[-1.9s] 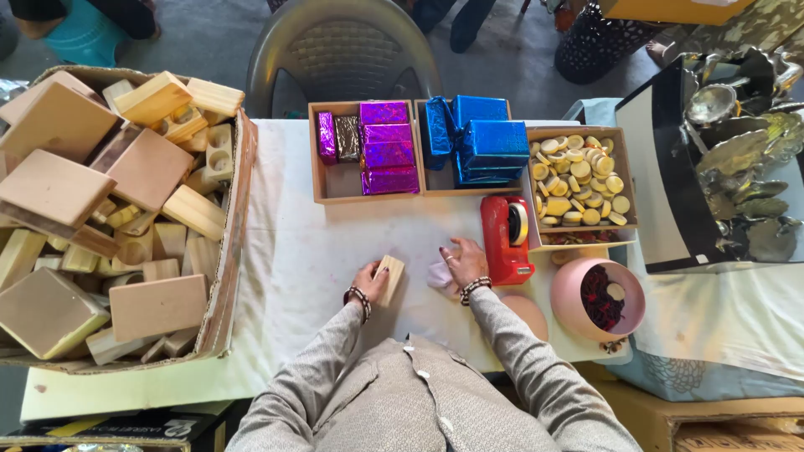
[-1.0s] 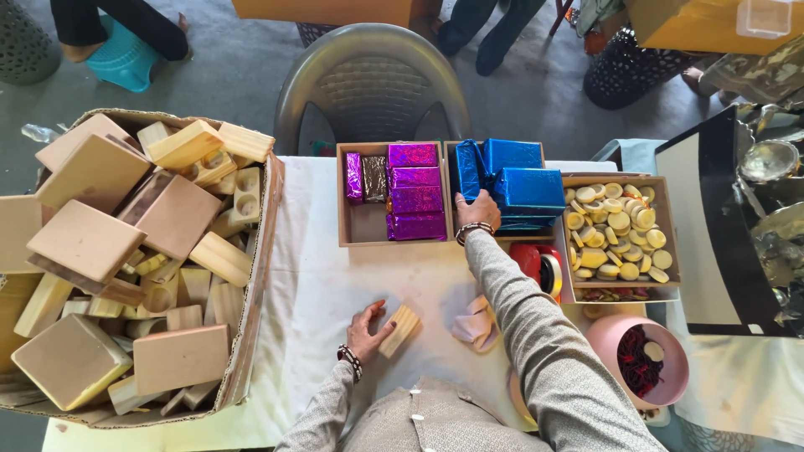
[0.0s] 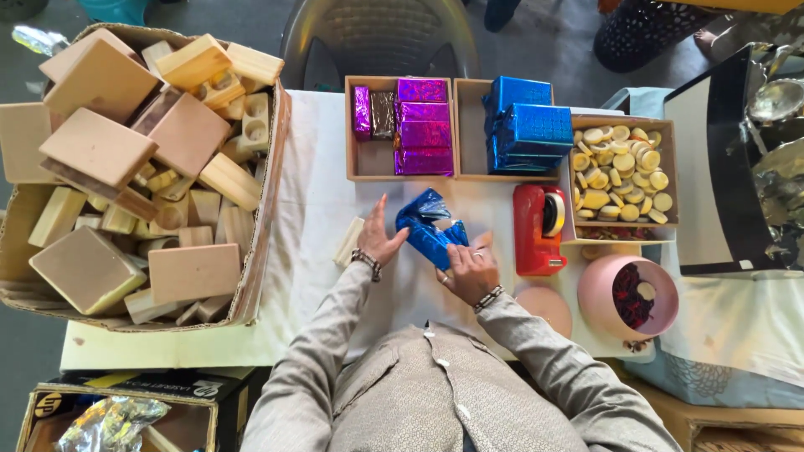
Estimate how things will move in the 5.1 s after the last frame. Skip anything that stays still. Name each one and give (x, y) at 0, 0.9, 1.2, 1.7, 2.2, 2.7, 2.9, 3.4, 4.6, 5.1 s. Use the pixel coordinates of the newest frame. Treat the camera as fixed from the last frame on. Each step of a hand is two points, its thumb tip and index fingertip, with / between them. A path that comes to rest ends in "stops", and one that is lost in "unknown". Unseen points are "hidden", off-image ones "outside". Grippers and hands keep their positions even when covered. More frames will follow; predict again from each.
blue foil-wrapped box: (431, 229) (412, 263) (409, 262) (410, 265) (410, 268) (416, 267) (418, 268) (411, 264) stops
left hand: (404, 228)/(385, 194) (412, 290)/(411, 261) (406, 285)/(409, 262) (394, 266)/(398, 259) (402, 268)/(408, 259) (406, 263)/(410, 260) (410, 263)/(413, 260) (413, 270)/(418, 259) (423, 273)/(421, 261) (423, 270)/(422, 266)
right hand: (438, 269)/(451, 244) (436, 251)/(444, 236) (424, 245)/(426, 241) (426, 255)/(428, 248) (420, 261)/(420, 255) (432, 280)/(438, 268) (434, 278)/(440, 266) (426, 270)/(434, 249) (437, 287)/(428, 268) (492, 258)/(493, 252)

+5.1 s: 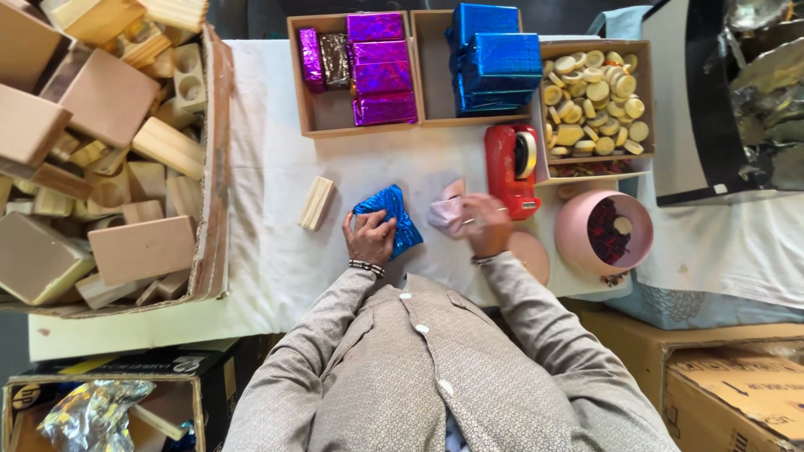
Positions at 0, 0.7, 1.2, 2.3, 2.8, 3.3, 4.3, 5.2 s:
left hand: (395, 226)/(394, 222) (395, 226)/(395, 220) (395, 226)/(396, 221) (399, 228)/(398, 224) (399, 227)/(396, 225) (399, 226)/(395, 226) (387, 240)/(385, 209) (383, 236)/(382, 213)
right hand: (466, 208)/(466, 202) (528, 194)/(528, 195) (535, 203)/(535, 205) (402, 213)/(407, 216) (405, 222)/(425, 223) (423, 222)/(428, 229) (397, 258)/(391, 219) (396, 260)/(399, 217)

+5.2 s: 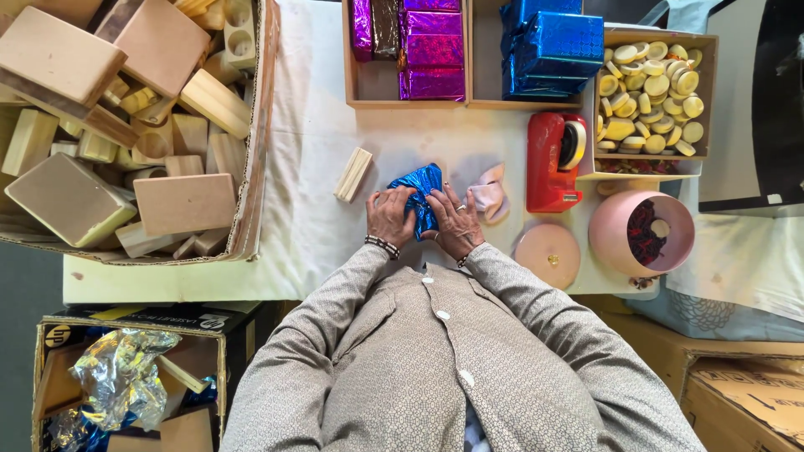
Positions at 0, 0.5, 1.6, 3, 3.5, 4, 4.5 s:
left hand: (412, 213)/(413, 189) (412, 206)/(412, 200) (414, 232)/(419, 208) (421, 224)/(420, 199) stops
right hand: (421, 239)/(430, 194) (422, 241)/(428, 194) (423, 239)/(425, 204) (539, 198)/(539, 192) (564, 182)/(563, 184) (568, 195)/(567, 198) (567, 206)/(567, 210)

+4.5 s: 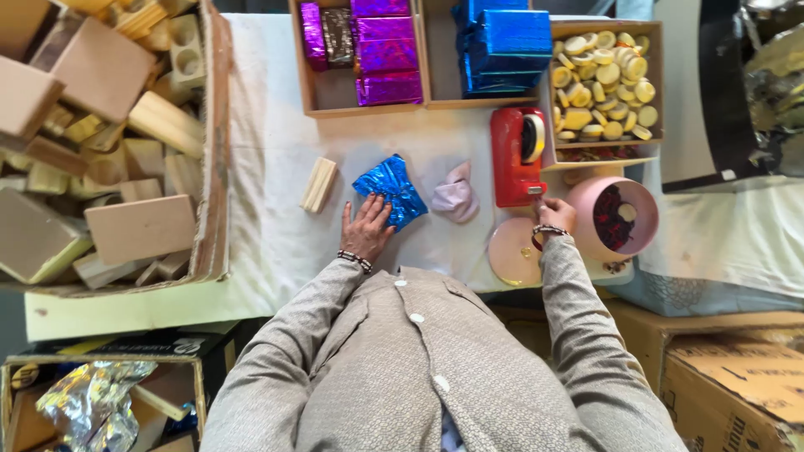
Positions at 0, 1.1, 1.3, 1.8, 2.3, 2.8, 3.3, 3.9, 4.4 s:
left hand: (392, 228)/(388, 204) (398, 228)/(390, 216) (396, 228)/(388, 217) (396, 229)/(390, 214) (396, 228)/(385, 185) (398, 227)/(392, 189) (394, 228)/(391, 193) stops
right hand: (537, 199)/(537, 202) (395, 202)/(408, 204) (398, 206)/(416, 207) (407, 207)/(420, 207) (411, 205)/(400, 177) (417, 209)/(402, 192) (544, 177)/(548, 175) (538, 193)/(539, 195) (536, 209)/(538, 212)

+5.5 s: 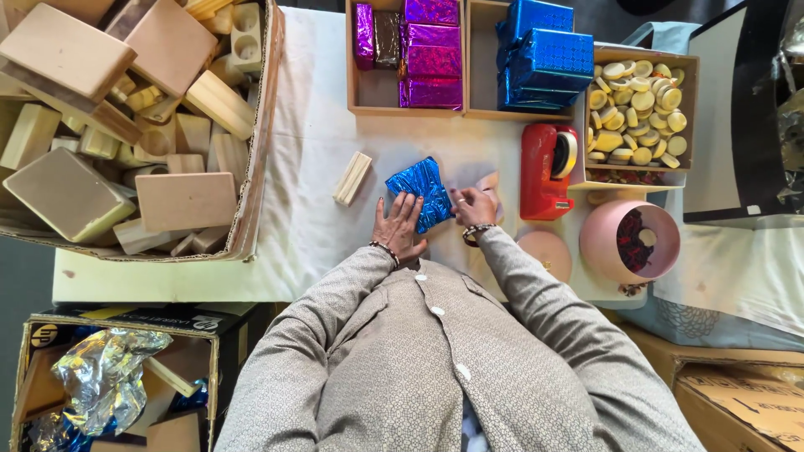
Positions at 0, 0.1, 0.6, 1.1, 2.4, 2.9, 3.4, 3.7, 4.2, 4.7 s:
blue foil-wrapped box: (418, 193) (419, 193) (416, 197) (410, 176) (419, 181) (489, 108) (498, 43) stops
left hand: (424, 243)/(419, 198) (424, 245)/(418, 197) (411, 231)/(413, 196) (397, 200)/(397, 165) (402, 172)/(412, 177) (385, 195)/(388, 196) (390, 193)/(394, 194) stops
right hand: (453, 192)/(452, 195) (463, 195)/(465, 198) (448, 195)/(442, 210) (428, 196)/(421, 159) (447, 197)/(443, 191) (498, 139)/(499, 131) (497, 64)/(524, 68) (496, 63)/(522, 66) (493, 61)/(514, 62) (489, 81)/(497, 75)

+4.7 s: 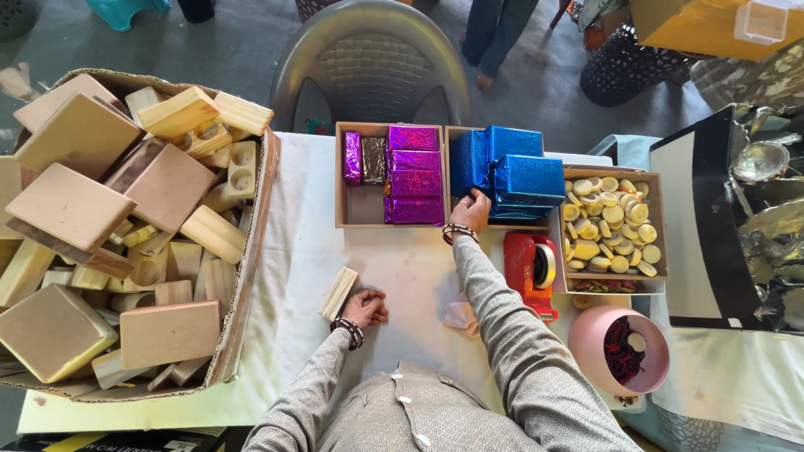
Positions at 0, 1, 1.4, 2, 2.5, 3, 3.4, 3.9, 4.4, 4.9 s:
small light wooden block: (338, 293) (338, 293) (339, 294) (409, 322) (422, 309) (425, 321) (429, 330) (425, 313) (421, 321) (422, 329)
pale pink cloth: (461, 315) (461, 328) (463, 329) (395, 348) (410, 347) (453, 319) (459, 315) (424, 331) (459, 319) (477, 326)
left hand: (380, 298)/(384, 297) (376, 302)/(381, 298) (347, 313)/(322, 288) (406, 350)/(395, 334) (409, 322)/(411, 314) (392, 304)/(418, 311) (418, 327)/(429, 328) (405, 308)/(422, 308) (408, 310)/(417, 302) (411, 315)/(420, 325)
right hand: (468, 194)/(475, 189) (450, 333)/(454, 311) (457, 330)/(458, 311) (400, 340)/(393, 325) (405, 336)/(409, 321) (458, 292)/(448, 294) (467, 295)/(456, 297) (408, 331)/(407, 315) (453, 302)/(453, 296) (460, 309)/(476, 291)

